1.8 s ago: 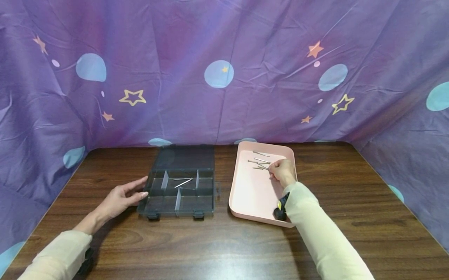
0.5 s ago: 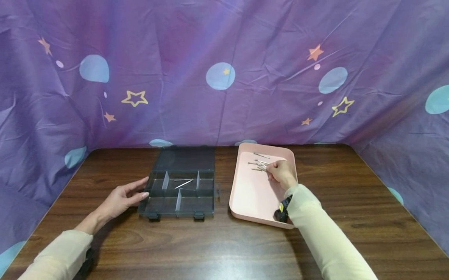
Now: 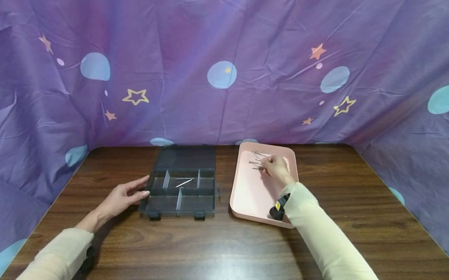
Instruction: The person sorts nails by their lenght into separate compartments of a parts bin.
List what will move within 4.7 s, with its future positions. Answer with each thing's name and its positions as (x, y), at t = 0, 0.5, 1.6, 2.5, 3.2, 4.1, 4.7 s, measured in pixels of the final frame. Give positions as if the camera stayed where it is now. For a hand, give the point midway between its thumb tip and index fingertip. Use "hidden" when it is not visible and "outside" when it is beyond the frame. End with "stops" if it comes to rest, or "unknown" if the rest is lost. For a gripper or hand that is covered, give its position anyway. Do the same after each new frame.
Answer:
long silver nail: (257, 158) (244, 151) (202, 157) (190, 167) (186, 172) (184, 178) (183, 178)
right hand: (268, 162) (254, 155) (215, 163) (204, 171) (201, 175) stops

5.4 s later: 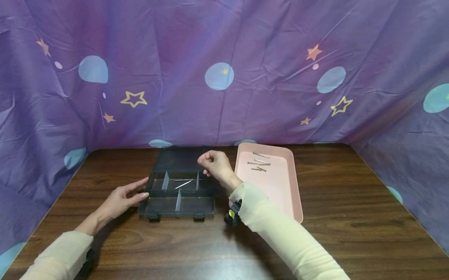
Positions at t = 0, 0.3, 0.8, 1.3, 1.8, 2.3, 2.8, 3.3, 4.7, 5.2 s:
right hand: (207, 161) (225, 150) (259, 144) (273, 155) (273, 159) (273, 161) (272, 162) (272, 164) stops

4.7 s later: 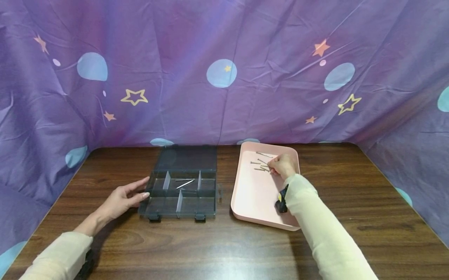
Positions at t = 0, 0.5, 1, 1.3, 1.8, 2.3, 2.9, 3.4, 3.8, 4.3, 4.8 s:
long silver nail: (264, 162) (264, 161) (265, 160) (264, 159) (265, 158) (266, 153) (260, 148) (251, 145) (240, 140) (227, 141) (213, 145)
right hand: (275, 166) (276, 167) (276, 165) (276, 164) (278, 162) (278, 159) (271, 157) (262, 150) (251, 147) (237, 148) (224, 151)

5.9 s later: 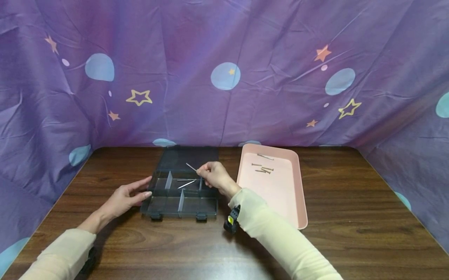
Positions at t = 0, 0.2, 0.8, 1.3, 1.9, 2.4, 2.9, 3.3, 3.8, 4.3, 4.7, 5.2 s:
long silver nail: (192, 167) (190, 170) (187, 176) (187, 179) (191, 186) stops
right hand: (205, 172) (204, 174) (202, 178) (201, 180) (202, 181) (202, 179) (203, 176) (210, 162) (233, 151) (250, 148) (263, 148) (275, 154)

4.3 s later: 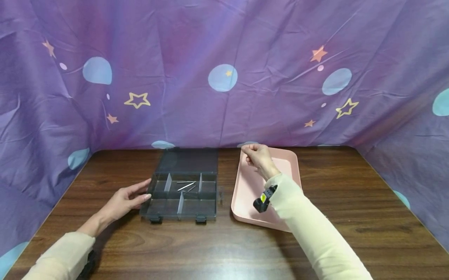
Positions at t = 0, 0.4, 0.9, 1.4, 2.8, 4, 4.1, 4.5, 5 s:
right hand: (248, 149) (261, 149) (274, 155) (276, 157) (277, 161) stops

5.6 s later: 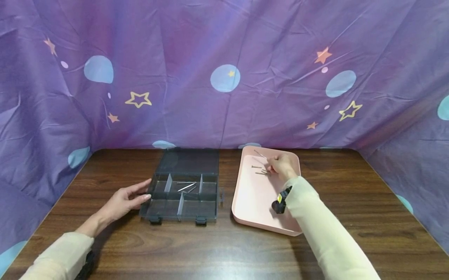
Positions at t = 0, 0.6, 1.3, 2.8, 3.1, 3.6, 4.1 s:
long silver nail: (260, 154) (238, 152) (203, 162) (184, 180) (184, 182) stops
right hand: (274, 161) (251, 158) (220, 167) (201, 182) stops

